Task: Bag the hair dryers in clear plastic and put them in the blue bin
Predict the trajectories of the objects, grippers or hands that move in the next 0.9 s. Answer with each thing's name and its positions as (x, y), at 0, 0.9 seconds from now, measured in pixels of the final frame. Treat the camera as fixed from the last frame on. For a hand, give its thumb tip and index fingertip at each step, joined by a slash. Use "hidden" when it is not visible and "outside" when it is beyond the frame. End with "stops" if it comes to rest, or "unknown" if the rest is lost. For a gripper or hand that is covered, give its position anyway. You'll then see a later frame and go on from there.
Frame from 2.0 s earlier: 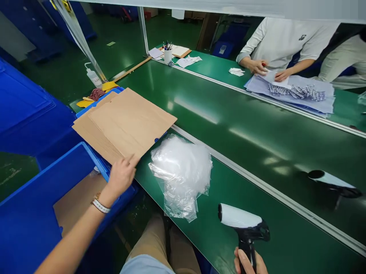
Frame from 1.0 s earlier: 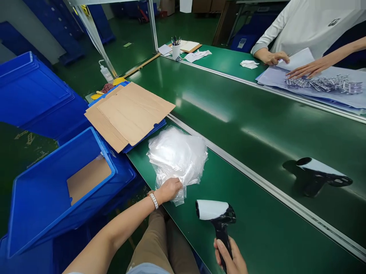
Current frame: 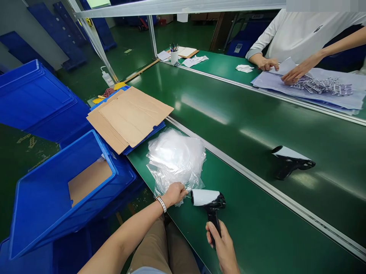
white and black hair dryer: (209, 202) (179, 197)
clear plastic bag: (173, 183) (152, 188)
left hand: (187, 192)/(182, 195) (179, 183)/(179, 188)
right hand: (209, 219)/(208, 226) (187, 214)/(188, 211)

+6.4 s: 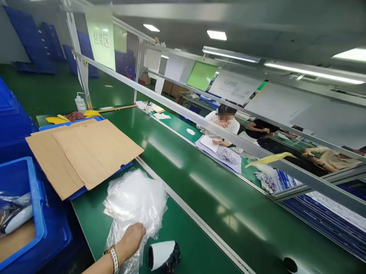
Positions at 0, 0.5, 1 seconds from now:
left hand: (140, 234)/(142, 239) (143, 228)/(145, 232) (140, 220)/(141, 224)

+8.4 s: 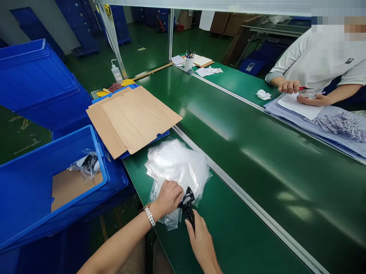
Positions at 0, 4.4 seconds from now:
white and black hair dryer: (185, 201) (93, 171)
clear plastic bag: (169, 199) (93, 170)
right hand: (192, 217)/(193, 210) (258, 221)/(262, 228)

